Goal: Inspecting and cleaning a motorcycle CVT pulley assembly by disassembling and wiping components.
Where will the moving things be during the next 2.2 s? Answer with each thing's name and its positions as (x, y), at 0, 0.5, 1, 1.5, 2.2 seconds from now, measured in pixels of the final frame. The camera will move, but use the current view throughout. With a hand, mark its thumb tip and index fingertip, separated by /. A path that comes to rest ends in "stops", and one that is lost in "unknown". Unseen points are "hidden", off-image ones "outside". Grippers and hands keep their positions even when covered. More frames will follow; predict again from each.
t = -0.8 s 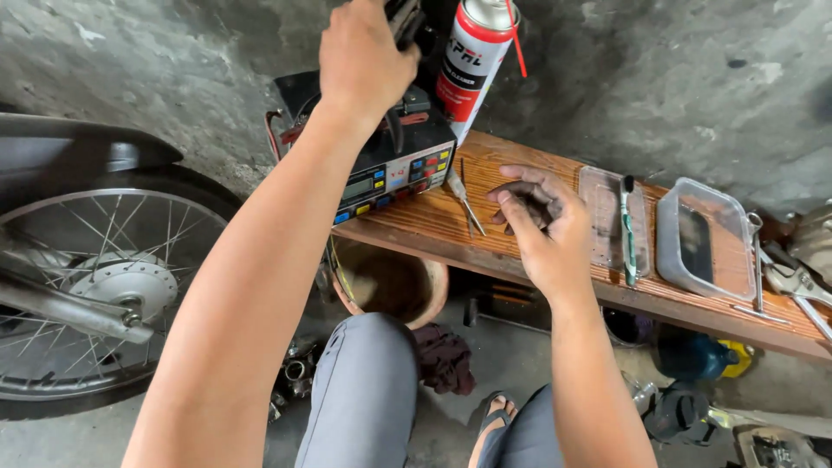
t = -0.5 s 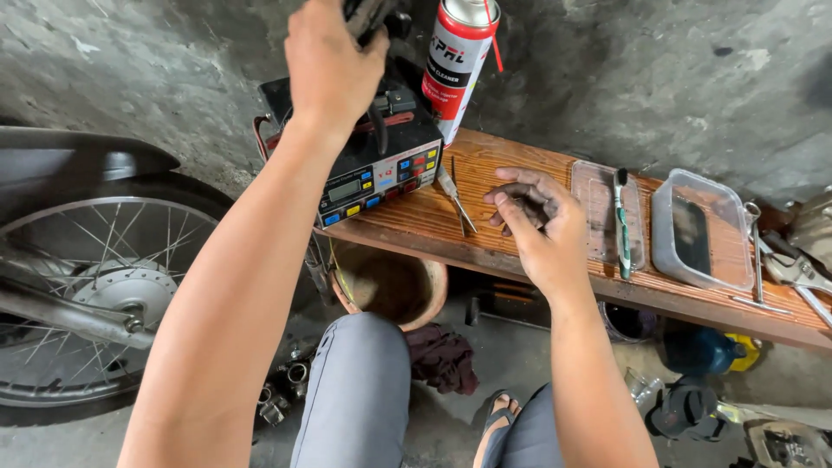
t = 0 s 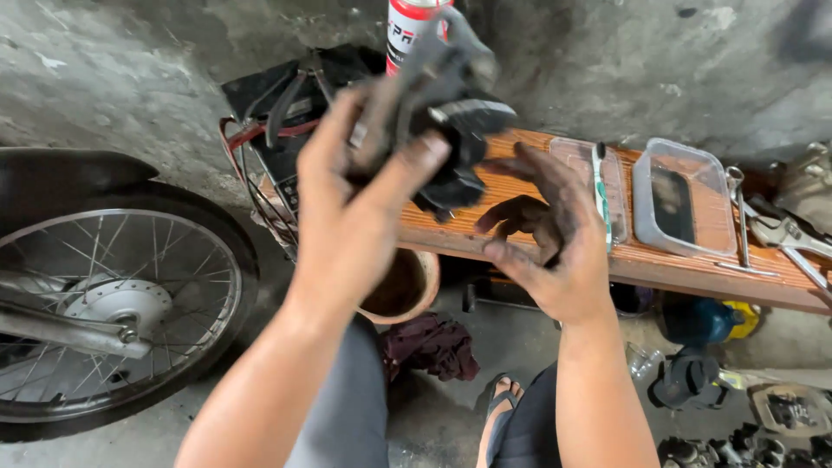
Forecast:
black metal brake caliper with bracket: (435, 120) (459, 151) (426, 152) (421, 151) (408, 145)
left hand: (435, 151)/(417, 87) (451, 172)/(444, 146) (444, 181)/(422, 145) (450, 174)/(377, 128) (455, 187)/(390, 125)
right hand: (486, 248)/(520, 149) (464, 204)/(499, 144) (453, 192)/(491, 154) (453, 188)/(483, 178) (459, 187)/(476, 177)

